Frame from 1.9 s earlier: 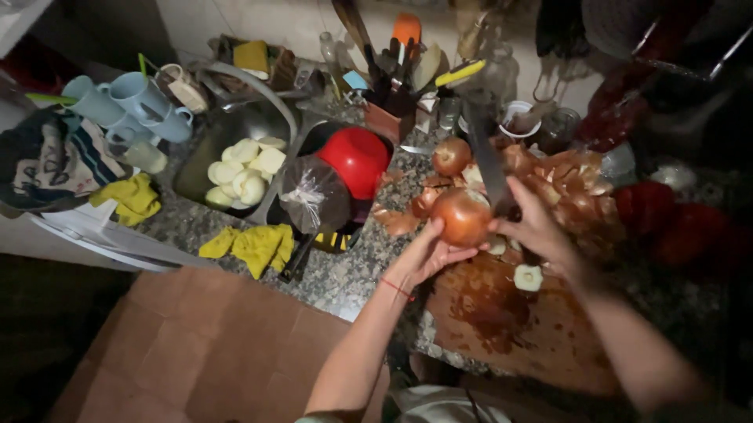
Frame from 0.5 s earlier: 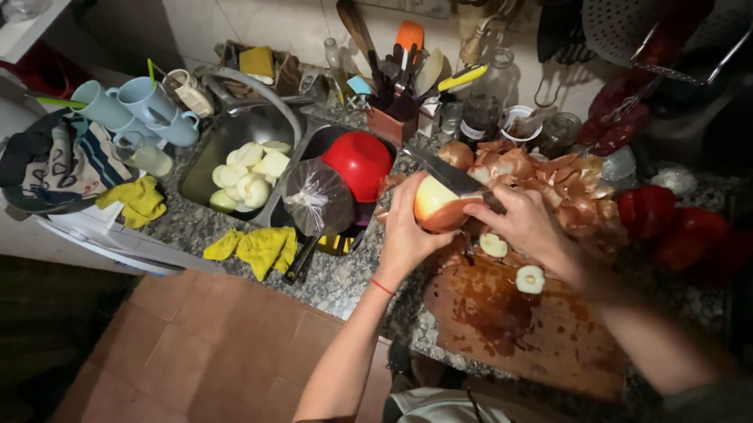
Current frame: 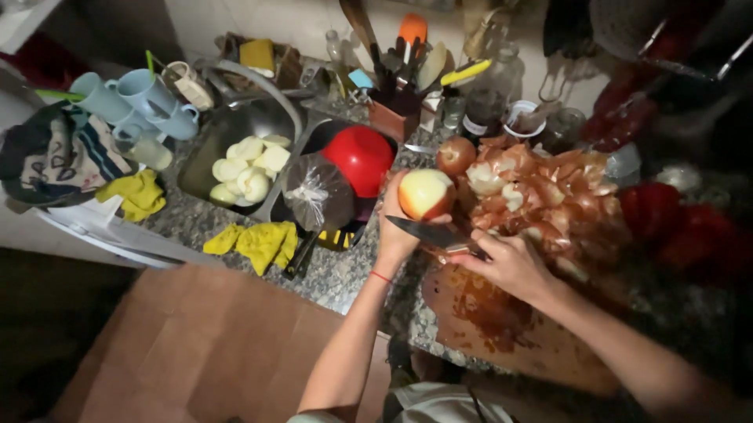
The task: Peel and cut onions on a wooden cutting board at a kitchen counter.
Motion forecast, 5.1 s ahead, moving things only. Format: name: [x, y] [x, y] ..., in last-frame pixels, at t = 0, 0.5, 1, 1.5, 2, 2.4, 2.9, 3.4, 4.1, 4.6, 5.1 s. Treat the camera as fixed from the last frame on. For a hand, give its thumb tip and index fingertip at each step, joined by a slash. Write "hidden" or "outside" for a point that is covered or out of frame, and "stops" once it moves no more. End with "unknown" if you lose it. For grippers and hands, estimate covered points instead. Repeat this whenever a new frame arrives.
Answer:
large onion: [426, 195] [413, 201] [422, 212] [436, 214] [428, 202] [405, 184] [392, 197] [389, 218] [437, 233] [436, 220] [435, 217]
kitchen knife: [438, 236] [481, 213] [469, 148] [433, 175] [443, 182] [452, 212] [478, 174] [460, 247] [437, 196] [440, 187] [446, 183]
left hand: [449, 220]/[405, 171] [374, 211]/[413, 191] [401, 210]/[417, 196] [419, 205]/[431, 181] [425, 195]/[419, 174] [372, 175]/[404, 172] [351, 186]/[395, 184] [346, 203]/[392, 201] [413, 210]/[439, 217] [417, 201]/[431, 197] [422, 200]/[429, 193]
right hand: [460, 260]/[465, 244] [493, 244]/[495, 232] [472, 196]/[481, 161] [455, 235]/[462, 190] [457, 207]/[459, 185] [467, 235]/[471, 221] [476, 222]/[485, 185] [483, 267]/[499, 266] [451, 258]/[458, 202] [454, 233]/[472, 217] [456, 234]/[475, 205]

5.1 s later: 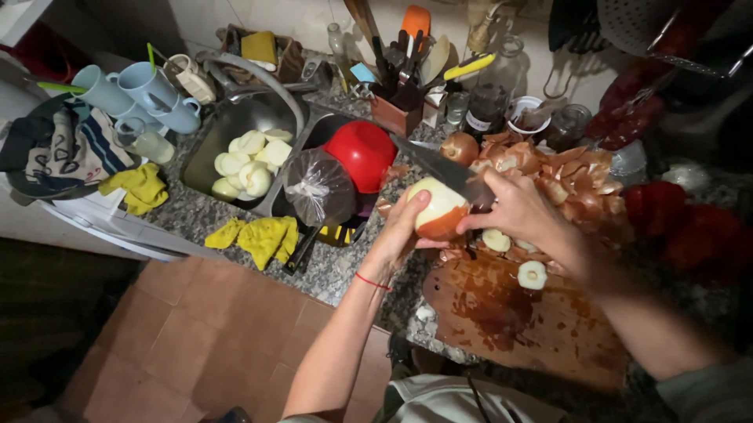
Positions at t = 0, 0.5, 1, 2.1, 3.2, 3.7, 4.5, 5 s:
large onion: [438, 208] [441, 210] [400, 184] [433, 206] [424, 186] [444, 196] stops
kitchen knife: [449, 174] [440, 194] [430, 233] [429, 168] [468, 130] [436, 163] [451, 156] [455, 157]
left hand: [425, 191]/[432, 184] [424, 194]/[432, 187] [368, 173]/[396, 170] [409, 179]/[437, 189] [390, 167]/[426, 173] [426, 168]/[449, 174] [409, 163]/[444, 178] [411, 165]/[450, 179]
right hand: [459, 226]/[478, 197] [458, 229]/[480, 205] [452, 246]/[459, 237] [453, 213]/[469, 188] [468, 186]/[490, 141] [456, 202]/[456, 178] [467, 199]/[473, 159] [461, 203]/[475, 176]

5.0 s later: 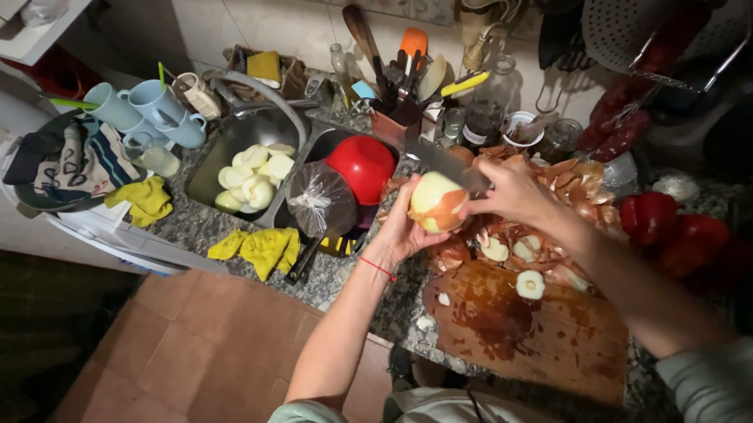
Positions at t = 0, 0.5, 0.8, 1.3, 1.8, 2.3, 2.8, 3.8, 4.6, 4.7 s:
large onion: [439, 202] [437, 202] [427, 187] [421, 185] [427, 199] [384, 240] [338, 279] [469, 335] [479, 319] [479, 319]
kitchen knife: [453, 168] [445, 173] [443, 198] [479, 146] [482, 159] [495, 154] [484, 251] [523, 258] [501, 309] [502, 311]
left hand: [411, 176]/[448, 189] [413, 174]/[445, 186] [396, 168]/[432, 179] [386, 170]/[423, 171] [392, 182]/[429, 182] [349, 232]/[383, 224] [303, 280]/[340, 264] [495, 352]/[444, 317] [506, 343]/[456, 305] [506, 343]/[458, 307]
right hand: [459, 212]/[472, 186] [462, 205]/[473, 192] [468, 210]/[468, 206] [486, 188]/[488, 160] [511, 158]/[491, 177] [494, 196]/[506, 166] [503, 255]/[500, 252] [530, 277]/[517, 252] [534, 336]/[542, 328] [534, 338]/[542, 329]

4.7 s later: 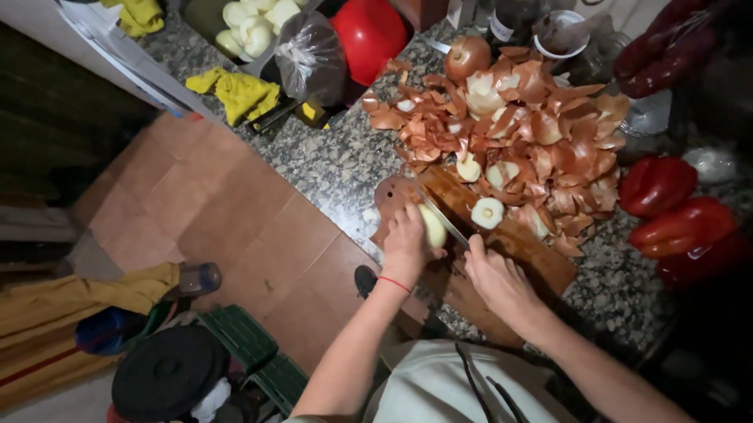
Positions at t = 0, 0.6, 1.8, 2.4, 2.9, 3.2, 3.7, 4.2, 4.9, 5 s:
large onion: [426, 226] [428, 227] [435, 222] [433, 223] [440, 224] [439, 225] [409, 237] [389, 214] [419, 208] [420, 207]
kitchen knife: [447, 222] [438, 209] [445, 208] [461, 236] [466, 242] [471, 259] [461, 233] [480, 133] [427, 165] [430, 159]
left hand: [442, 256]/[410, 208] [441, 254]/[414, 206] [441, 251]/[420, 202] [443, 250]/[420, 205] [445, 246]/[424, 201] [435, 230]/[422, 198] [429, 261]/[394, 215] [390, 244]/[377, 184] [378, 224]/[423, 181] [380, 226]/[427, 181]
right hand: [465, 256]/[478, 251] [461, 248]/[471, 242] [459, 243]/[467, 239] [474, 272]/[491, 271] [468, 259]/[483, 256] [476, 284]/[493, 281] [479, 267]/[494, 260] [506, 174]/[509, 150] [450, 206]/[451, 178] [441, 226]/[457, 175]

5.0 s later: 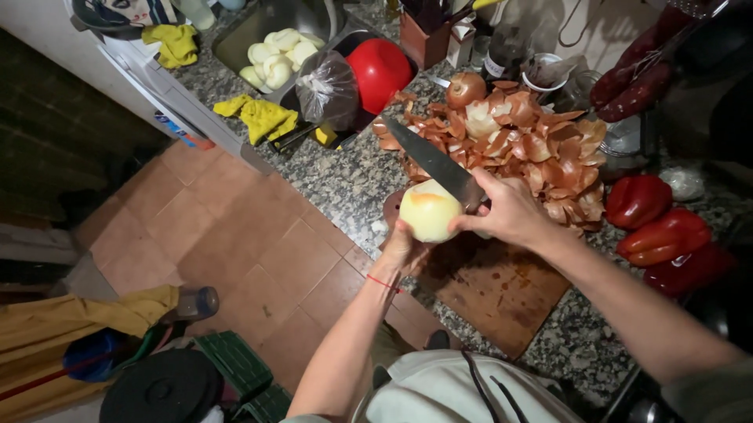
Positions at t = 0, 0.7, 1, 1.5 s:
large onion: [431, 211] [420, 193] [438, 201] [439, 181]
kitchen knife: [440, 168] [437, 169] [443, 151] [415, 152]
left hand: [397, 225]/[436, 191] [435, 217]/[406, 166] [452, 232]/[419, 174] [460, 205]/[420, 159]
right hand: [450, 226]/[463, 183] [453, 207]/[462, 214] [463, 185]/[460, 209] [441, 177]/[452, 206]

